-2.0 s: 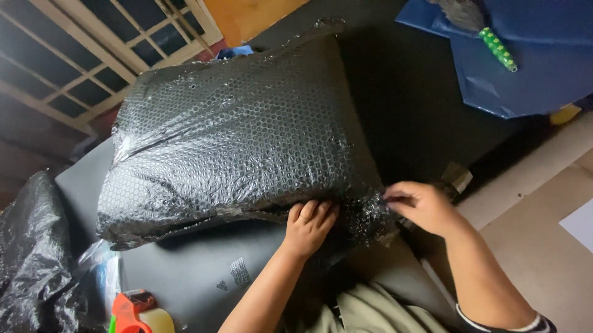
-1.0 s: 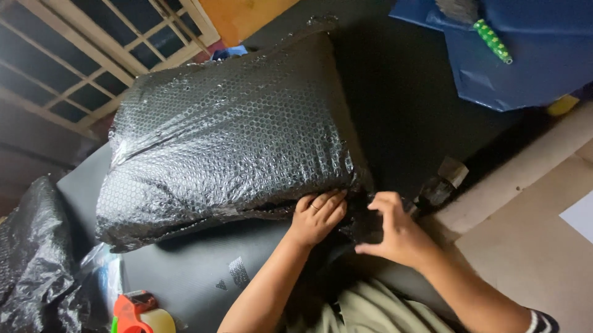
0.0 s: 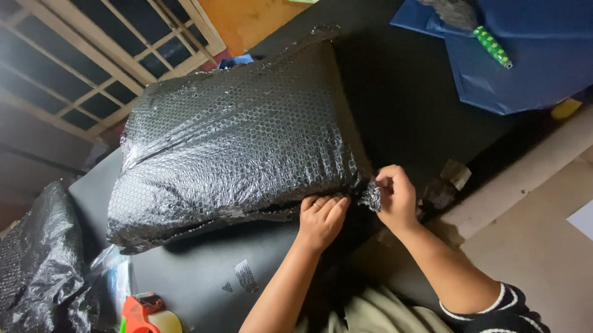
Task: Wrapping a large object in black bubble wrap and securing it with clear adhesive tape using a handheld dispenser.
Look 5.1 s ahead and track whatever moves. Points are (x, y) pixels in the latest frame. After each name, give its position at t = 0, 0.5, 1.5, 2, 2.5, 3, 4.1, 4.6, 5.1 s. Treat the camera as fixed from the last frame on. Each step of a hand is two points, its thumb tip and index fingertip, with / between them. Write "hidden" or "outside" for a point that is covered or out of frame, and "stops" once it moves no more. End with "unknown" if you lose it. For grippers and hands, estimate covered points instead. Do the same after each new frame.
clear tape piece: (455, 173) (455, 173) (455, 173) (455, 178) (408, 178) (343, 180) hidden hidden hidden
left hand: (346, 200)/(347, 202) (347, 199)/(349, 197) (391, 208)/(383, 179) (409, 206)/(384, 174) (416, 206)/(384, 173) (402, 211)/(382, 179) (388, 266)/(383, 234) (286, 268)/(292, 261) (295, 266)/(300, 265)
right hand: (374, 177)/(377, 179) (376, 204)/(369, 181) (376, 169)/(376, 163) (481, 178)/(464, 188) (414, 189)/(416, 197) (341, 179)/(355, 197) (343, 199)/(331, 195) (395, 204)/(399, 201) (365, 201)/(364, 198)

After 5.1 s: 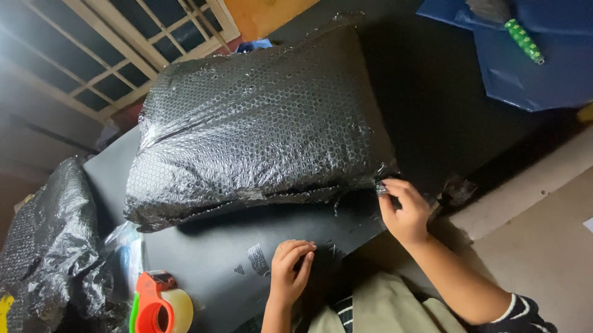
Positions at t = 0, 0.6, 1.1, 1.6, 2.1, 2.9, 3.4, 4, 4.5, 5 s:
black bubble-wrapped package: (262, 130) (262, 129) (263, 129) (254, 137) (232, 169) (250, 160) (244, 160) (237, 153) (216, 163) (234, 162)
left hand: (310, 252)/(315, 251) (314, 251)/(317, 251) (310, 250)/(313, 248) (278, 245)/(245, 218) (271, 314)/(207, 284) (208, 247)/(166, 233) (209, 267)/(194, 238) (284, 201)/(282, 197) (259, 192)/(263, 198) (293, 210)/(296, 211)
right hand: (385, 190)/(384, 188) (386, 185)/(393, 182) (401, 177)/(411, 151) (354, 193)/(355, 157) (335, 119)/(338, 103) outside/(272, 329) (376, 244)/(353, 208) (351, 241)/(339, 243) (280, 129)/(285, 125) (354, 76)/(358, 52)

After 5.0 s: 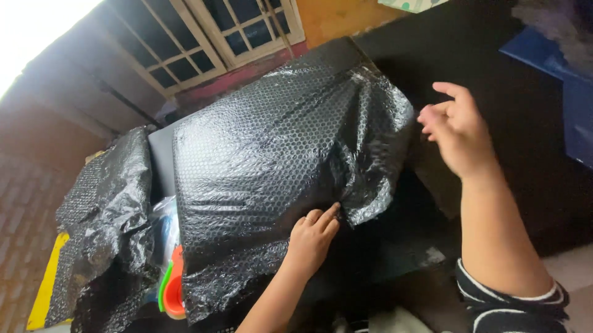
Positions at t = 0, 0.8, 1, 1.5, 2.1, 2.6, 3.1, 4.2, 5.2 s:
black bubble-wrapped package: (283, 166) (288, 159) (286, 160) (290, 161) (291, 159) (291, 158) (292, 156) (291, 150) (287, 156)
clear tape piece: hidden hidden hidden hidden hidden hidden hidden (516, 246) (304, 183)
left hand: (328, 226)/(332, 227) (333, 225)/(332, 210) (333, 224)/(333, 211) (344, 264)/(328, 210) (328, 226)/(326, 213) (307, 202)/(307, 201) (305, 203)/(301, 199) (300, 201)/(301, 201) (304, 198)/(302, 199)
right hand: (427, 112)/(435, 87) (419, 161)/(429, 161) (408, 171)/(407, 168) (373, 246)/(367, 215) (344, 190)/(343, 191) (332, 214)/(335, 188) (339, 187)/(349, 172) (524, 249)/(526, 250) (315, 175)/(323, 186)

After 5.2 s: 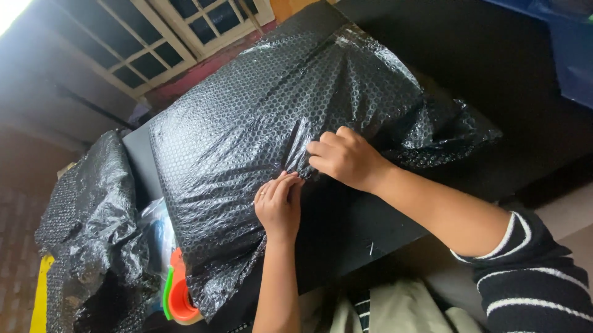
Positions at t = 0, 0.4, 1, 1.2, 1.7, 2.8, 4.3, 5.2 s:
black bubble-wrapped package: (278, 137) (282, 134) (281, 134) (287, 136) (291, 135) (297, 132) (292, 126) (280, 131)
clear tape piece: (308, 155) (316, 165) (318, 165) (340, 150) stops
left hand: (302, 179)/(300, 181) (303, 180)/(301, 181) (255, 222)/(230, 203) (197, 259)/(164, 258) (226, 263)/(219, 262) (294, 272)/(267, 272) (266, 245)/(256, 240) (248, 244)/(244, 241)
right hand: (311, 153)/(321, 163) (321, 179)/(320, 173) (325, 181)/(315, 159) (338, 176)/(335, 169) (298, 254)/(278, 257) (312, 259)/(309, 258) (268, 208)/(273, 200) (502, 212)/(503, 213)

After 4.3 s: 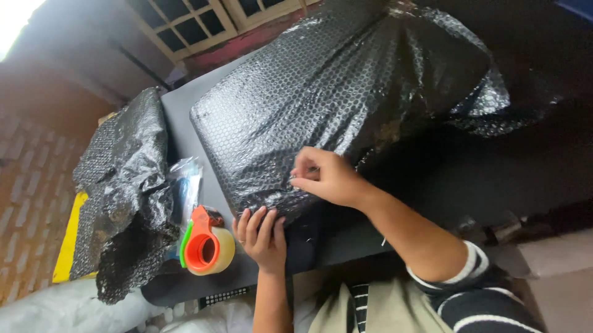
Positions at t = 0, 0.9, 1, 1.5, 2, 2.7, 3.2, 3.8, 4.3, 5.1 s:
black bubble-wrapped package: (329, 106) (316, 110) (320, 108) (325, 104) (322, 97) (322, 97) (302, 113) (300, 115) (307, 109) (311, 106)
clear tape piece: hidden (516, 224) (503, 214) (274, 208) (264, 188) (268, 191) hidden hidden hidden hidden
left hand: (283, 217)/(274, 211) (267, 213)/(263, 209) (268, 212)/(263, 209) (272, 211)/(266, 205) (271, 210)/(265, 204) (284, 210)/(262, 193) (216, 201)/(202, 173) (388, 205)/(401, 197) (383, 217)/(381, 220) (395, 189)/(390, 193)
right hand: (293, 182)/(299, 174) (531, 229)/(531, 231) (520, 224)/(514, 229) (280, 216)/(286, 205) (262, 184)/(270, 186) (276, 212)/(262, 187) (486, 165)/(499, 145) (435, 225)/(432, 208) (418, 219)/(389, 192) (405, 186)/(404, 186)

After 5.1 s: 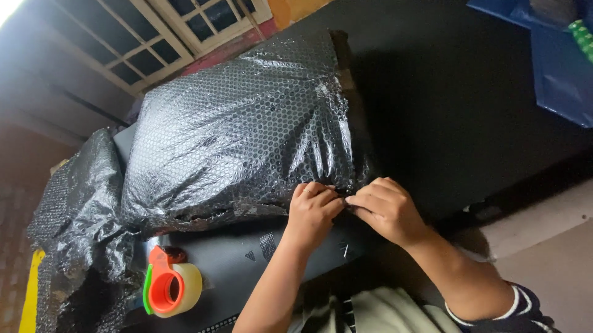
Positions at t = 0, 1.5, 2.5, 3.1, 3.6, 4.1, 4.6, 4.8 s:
black bubble-wrapped package: (250, 137) (248, 139) (235, 141) (237, 141) (239, 139) (242, 136) (246, 141) (250, 138)
clear tape piece: hidden (420, 229) (310, 186) (318, 185) (334, 186) hidden hidden hidden
left hand: (342, 204)/(340, 208) (387, 227)/(360, 189) (408, 220)/(390, 218) (404, 249)/(389, 220) (262, 225)/(262, 224) (242, 207)/(213, 183) (139, 202)/(121, 209) (136, 204)/(126, 208)
right hand: (349, 201)/(347, 202) (428, 234)/(431, 233) (328, 177)/(331, 197) (330, 177)/(314, 179) (332, 193)/(327, 187) (333, 197)/(323, 174) (347, 207)/(356, 167) (358, 198)/(364, 161)

